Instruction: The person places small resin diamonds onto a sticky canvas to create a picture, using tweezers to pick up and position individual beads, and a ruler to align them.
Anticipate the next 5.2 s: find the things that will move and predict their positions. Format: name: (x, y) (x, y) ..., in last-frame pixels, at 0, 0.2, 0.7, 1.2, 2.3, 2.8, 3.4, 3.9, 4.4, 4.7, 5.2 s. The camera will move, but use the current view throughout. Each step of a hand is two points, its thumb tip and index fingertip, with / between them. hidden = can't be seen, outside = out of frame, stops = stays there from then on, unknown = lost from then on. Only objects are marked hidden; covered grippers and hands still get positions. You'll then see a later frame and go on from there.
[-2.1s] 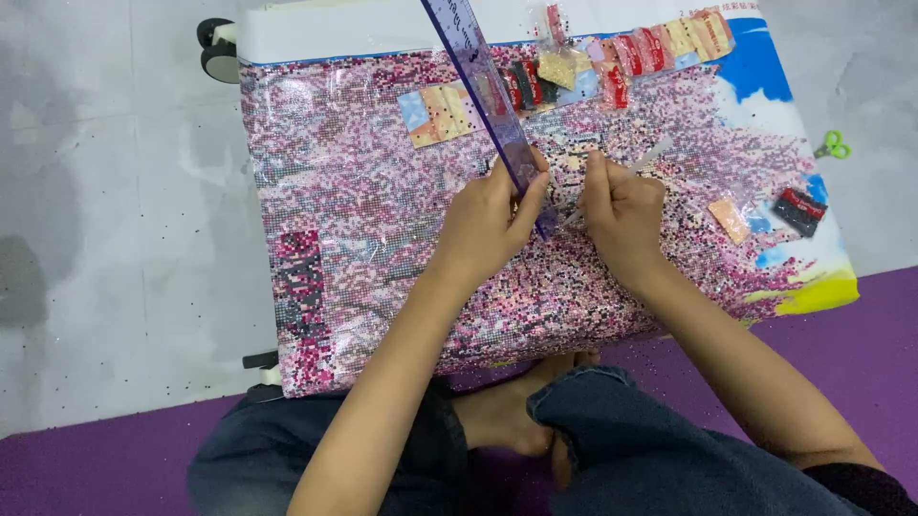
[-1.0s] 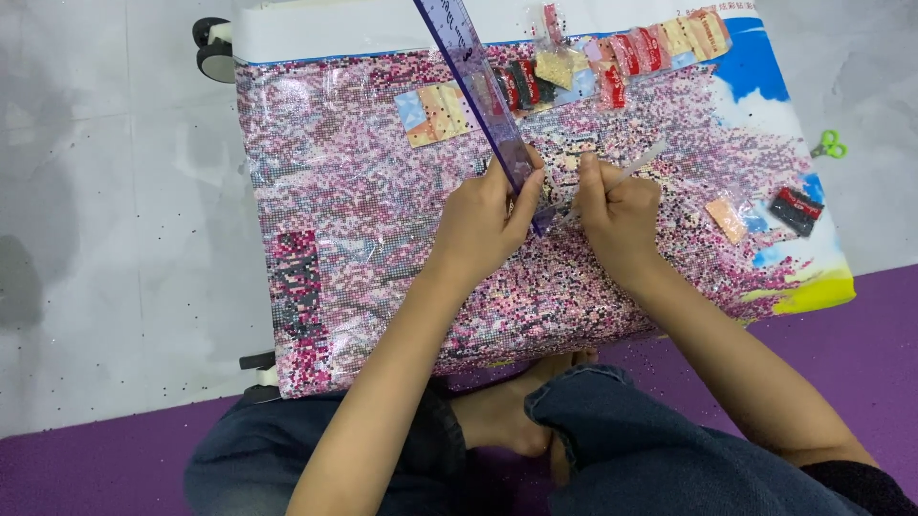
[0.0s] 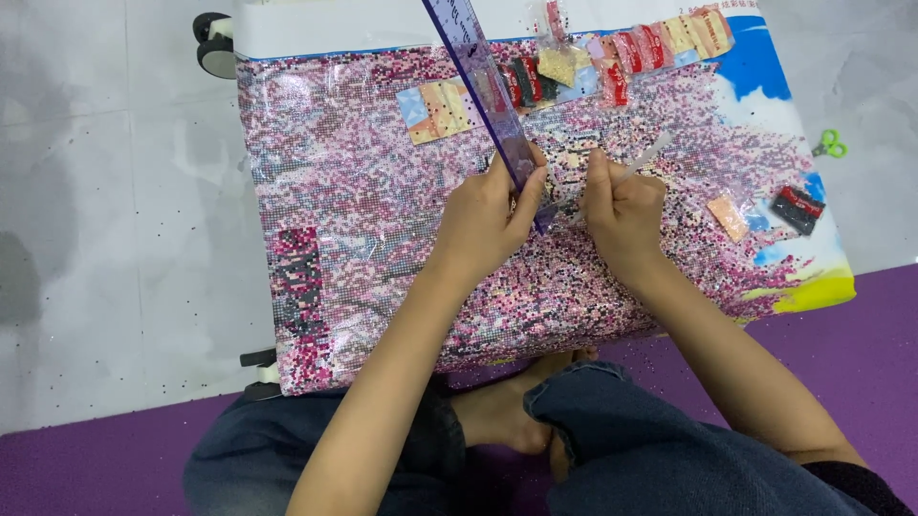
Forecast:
translucent purple ruler: (485, 86) (484, 87) (485, 87) (491, 85) (483, 78) (485, 80) (474, 80) (379, 61) (281, 56) (299, 37) (317, 45)
clear diamond applicator pen: (621, 175) (618, 175) (616, 177) (612, 174) (608, 175) (607, 167) (610, 164) (612, 159) (612, 161) (595, 121) (574, 139)
left hand: (541, 172)/(541, 163) (541, 172)/(540, 164) (540, 172)/(539, 163) (546, 177)/(543, 167) (538, 175)/(543, 170) (538, 174)/(543, 169) (533, 171)/(537, 166) (501, 146)/(507, 141) (471, 129)/(473, 121) (479, 130)/(484, 125) (477, 131)/(481, 124)
right hand: (596, 154)/(585, 215) (597, 156)/(585, 216) (592, 156)/(579, 212) (590, 154)/(580, 209) (581, 156)/(574, 209) (577, 151)/(573, 208) (580, 149)/(576, 204) (582, 148)/(573, 203) (581, 148)/(580, 209) (550, 100)/(552, 150) (540, 112)/(546, 170)

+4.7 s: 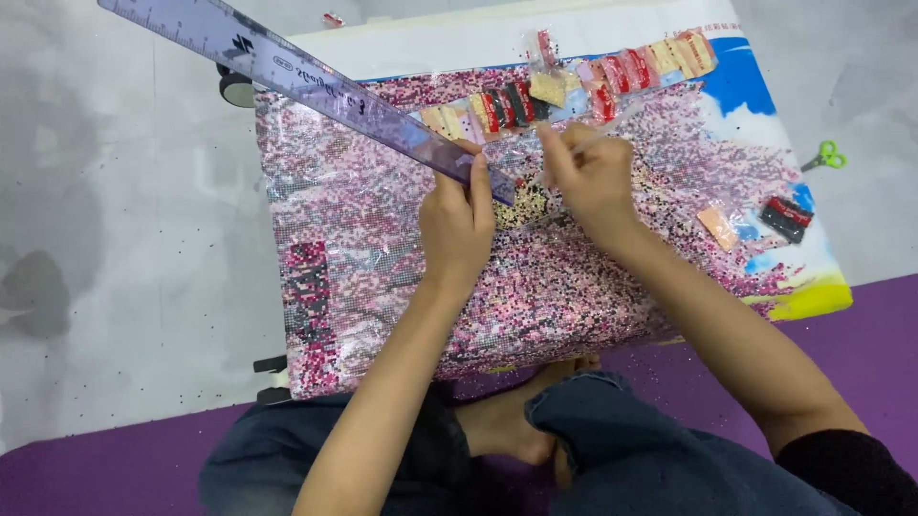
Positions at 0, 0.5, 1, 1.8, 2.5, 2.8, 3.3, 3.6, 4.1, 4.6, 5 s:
translucent purple ruler: (316, 86) (331, 92) (383, 98) (490, 112) (493, 108) (494, 108) (342, 99) (283, 100) (285, 98) (297, 101) (312, 106)
clear diamond applicator pen: (585, 146) (566, 163) (602, 177) (576, 235) (583, 226) (580, 229) (637, 155) (561, 151) (553, 151) (549, 154) (573, 143)
left hand: (477, 159)/(481, 154) (475, 160)/(479, 153) (502, 177)/(504, 172) (534, 202)/(540, 200) (537, 208)/(542, 203) (536, 209)/(541, 204) (489, 175)/(494, 170) (466, 167)/(470, 161) stops
right hand: (543, 129)/(547, 174) (533, 140)/(542, 193) (587, 147)/(574, 200) (549, 211)/(568, 251) (556, 210)/(563, 241) (548, 209)/(566, 247) (576, 145)/(578, 177) (515, 137)/(531, 186) (516, 135)/(526, 179) (513, 137)/(523, 182) (546, 126)/(537, 177)

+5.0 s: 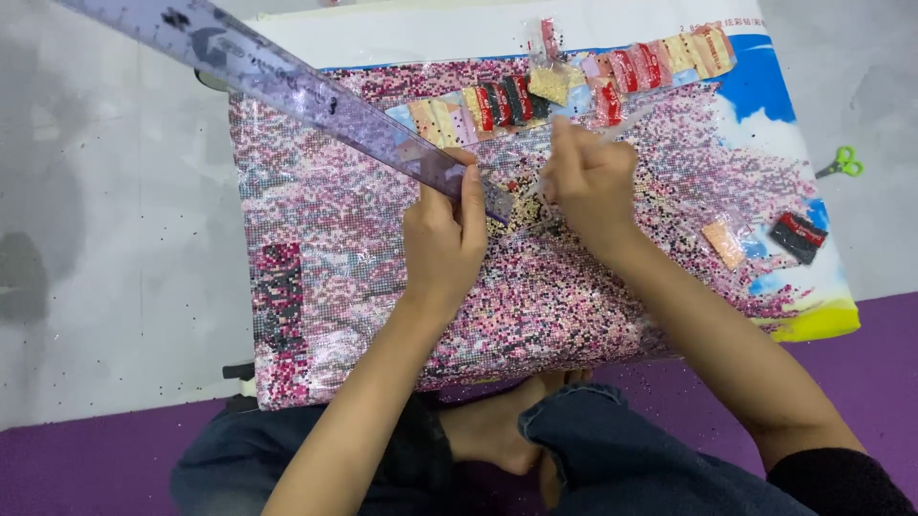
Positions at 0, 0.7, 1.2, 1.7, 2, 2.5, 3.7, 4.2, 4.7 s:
translucent purple ruler: (297, 90) (483, 102) (487, 102) (484, 102) (493, 105) (484, 102) (488, 104) (262, 91) (301, 80)
clear diamond applicator pen: (591, 146) (617, 222) (609, 234) (616, 228) (611, 222) (617, 226) (616, 239) (617, 166) (577, 145)
left hand: (468, 171)/(475, 165) (546, 212)/(544, 201) (543, 212)/(543, 202) (541, 210)/(542, 200) (542, 209)/(542, 200) (536, 207)/(540, 199) (537, 210)/(540, 203) (465, 153)/(472, 146) (466, 155)/(469, 149)
right hand: (562, 125)/(547, 180) (593, 190)/(577, 246) (565, 212)/(578, 242) (584, 201)/(578, 253) (574, 197)/(568, 249) (588, 201)/(577, 249) (582, 214)/(584, 253) (578, 140)/(568, 185) (545, 120)/(540, 175)

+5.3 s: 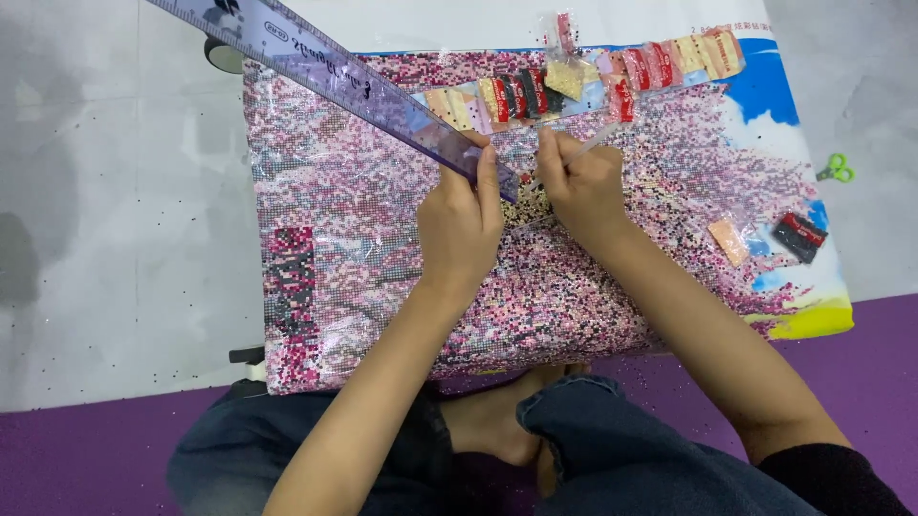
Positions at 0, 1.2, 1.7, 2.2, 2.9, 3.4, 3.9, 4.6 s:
translucent purple ruler: (344, 79) (482, 84) (503, 94) (495, 91) (483, 87) (483, 88) (428, 74) (411, 62)
clear diamond applicator pen: (579, 156) (652, 199) (623, 199) (617, 192) (610, 192) (604, 195) (624, 192) (597, 164)
left hand: (484, 152)/(486, 148) (552, 192)/(553, 184) (548, 193)/(549, 185) (542, 192)/(545, 186) (538, 189)/(542, 184) (541, 190)/(542, 183) (525, 174)/(528, 171) (521, 164)/(514, 161)
right hand: (542, 130)/(542, 180) (620, 171)/(594, 216) (587, 178)/(574, 224) (593, 167)/(576, 218) (575, 177)/(566, 220) (571, 181)/(567, 223) (594, 172)/(579, 218) (561, 135)/(565, 185)

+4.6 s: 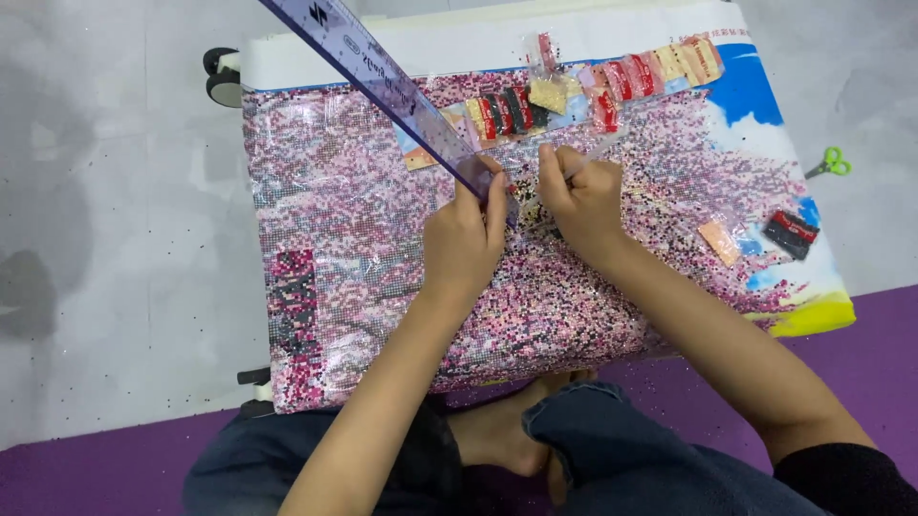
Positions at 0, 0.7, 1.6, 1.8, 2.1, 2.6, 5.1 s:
translucent purple ruler: (392, 89) (394, 95) (369, 96) (397, 106) (465, 114) (478, 117) (174, 356)
clear diamond applicator pen: (578, 175) (576, 176) (602, 169) (626, 192) (626, 217) (592, 244) hidden
left hand: (501, 178)/(496, 176) (488, 174)/(488, 169) (490, 175)/(491, 169) (518, 187)/(519, 182) (540, 207)/(541, 201) (535, 207)/(537, 200) (312, 279)/(291, 267)
right hand: (541, 149)/(549, 197) (533, 158)/(546, 205) (565, 144)/(561, 194) (596, 170)/(585, 233) (590, 199)/(583, 252) (558, 222)/(567, 254) unknown

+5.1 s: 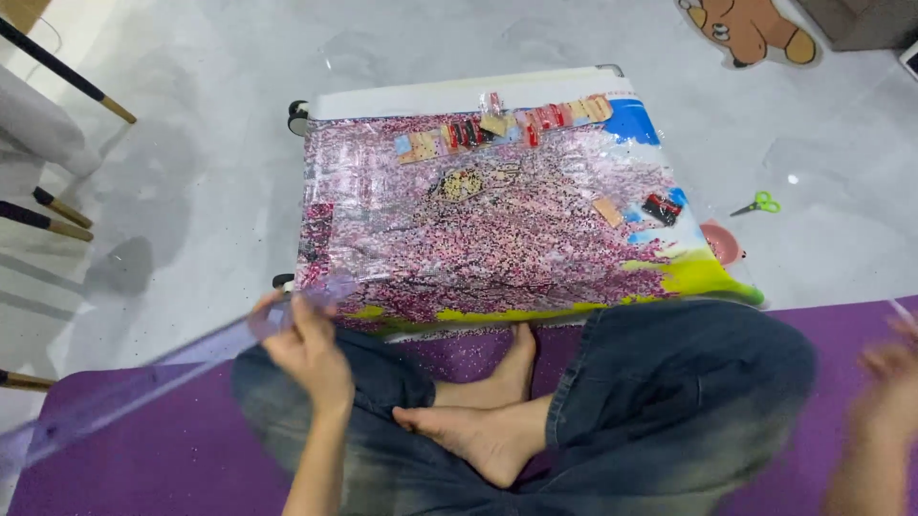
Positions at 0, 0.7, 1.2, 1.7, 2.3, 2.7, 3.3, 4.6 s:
translucent purple ruler: (165, 373) (325, 137) (331, 95) (334, 93) (332, 91) (327, 95) (271, 94) (347, 220)
clear diamond applicator pen: hidden (552, 195) (568, 197) (569, 193) (552, 191) (524, 195) (598, 202) (568, 260)
left hand: (303, 299)/(283, 287) (458, 173)/(463, 169) (482, 179)/(485, 189) (476, 177)/(482, 173) (466, 173)/(473, 171) (461, 174)/(466, 178) (450, 179)/(457, 175) (479, 280)/(482, 274)

